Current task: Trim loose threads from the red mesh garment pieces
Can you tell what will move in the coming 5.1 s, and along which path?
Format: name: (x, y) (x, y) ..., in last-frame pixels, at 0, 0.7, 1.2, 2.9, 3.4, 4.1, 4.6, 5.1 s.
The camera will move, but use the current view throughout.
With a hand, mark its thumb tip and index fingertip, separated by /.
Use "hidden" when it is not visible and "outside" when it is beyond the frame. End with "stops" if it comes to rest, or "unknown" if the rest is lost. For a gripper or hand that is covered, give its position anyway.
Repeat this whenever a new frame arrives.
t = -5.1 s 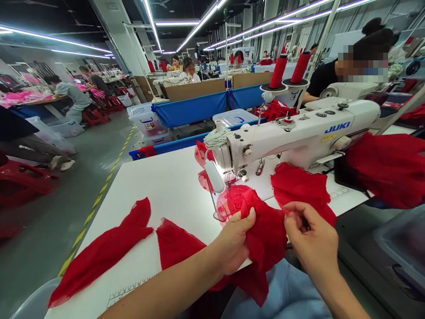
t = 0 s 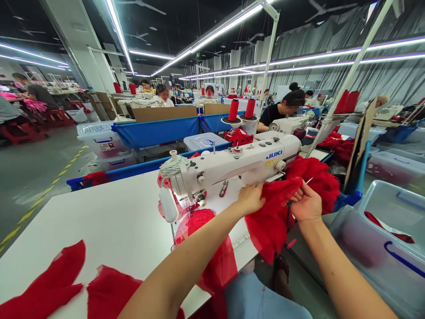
red mesh garment piece: (274, 211) (261, 219) (203, 279) (218, 282) outside (220, 281) (212, 272) (211, 272)
thin pointed metal tool: (307, 183) hidden hidden (258, 277) (256, 268) (253, 256) (241, 248) (233, 244)
left hand: (263, 199)/(264, 190) (247, 203)/(253, 210) (187, 261)/(198, 270) (202, 258)/(204, 260) outside (218, 254)/(220, 253) (208, 237)/(205, 246) (208, 237)/(206, 244)
right hand: (298, 176)/(301, 190) (265, 223)/(262, 221) (249, 233)/(251, 245) (229, 276)/(231, 276) unknown

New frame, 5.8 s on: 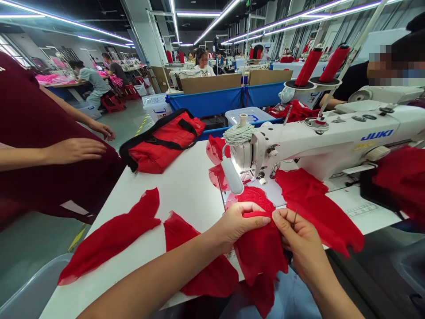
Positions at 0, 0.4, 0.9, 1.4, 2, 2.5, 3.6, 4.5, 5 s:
red mesh garment piece: (262, 248) (262, 238) (270, 241) (265, 241) (260, 242) (258, 242) (260, 242) (257, 243) (257, 244)
thin pointed metal tool: (294, 222) (298, 237) (316, 223) (308, 223) (299, 223) hidden hidden hidden hidden
left hand: (274, 218)/(264, 218) (262, 206)/(256, 204) (268, 213)/(260, 218) (259, 212)/(265, 208) (269, 212)/(261, 215) (266, 211)/(261, 215) (269, 214)/(262, 215) (272, 214)/(265, 218) (272, 215)/(265, 217)
right hand: (273, 212)/(271, 220) (278, 231)/(286, 248) (290, 218)/(287, 220) (281, 222)/(281, 225) (277, 213)/(280, 211) (280, 227)/(266, 212) (281, 223)/(275, 208) (274, 229)/(269, 214) (275, 228)/(271, 214)

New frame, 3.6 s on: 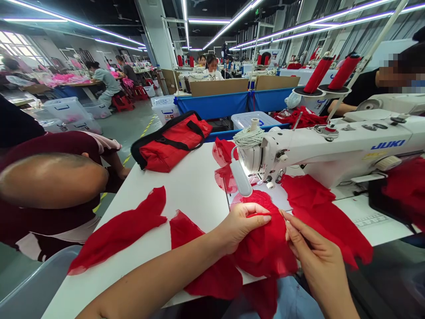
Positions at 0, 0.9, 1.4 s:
right hand: (288, 228)/(281, 212) (280, 232)/(275, 218) (282, 232)/(278, 217)

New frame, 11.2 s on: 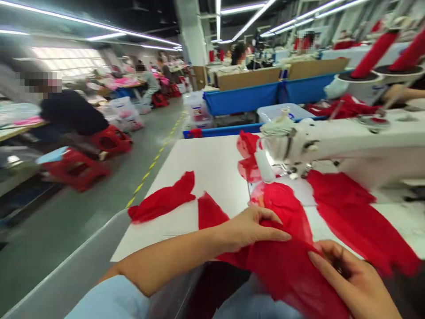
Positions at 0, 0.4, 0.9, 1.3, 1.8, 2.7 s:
red mesh garment piece: (292, 273) (297, 248) (288, 231) (280, 229) (279, 230) (277, 228)
left hand: (298, 237)/(285, 235) (306, 225)/(295, 222) (294, 208)/(287, 209) (295, 207)/(288, 211) (297, 206)/(287, 213) (293, 207)/(292, 215)
right hand: (313, 252)/(314, 259) (314, 237)/(315, 240) (318, 225)/(313, 207) (305, 227)/(292, 202) (300, 227)/(285, 205) (296, 220)/(290, 208)

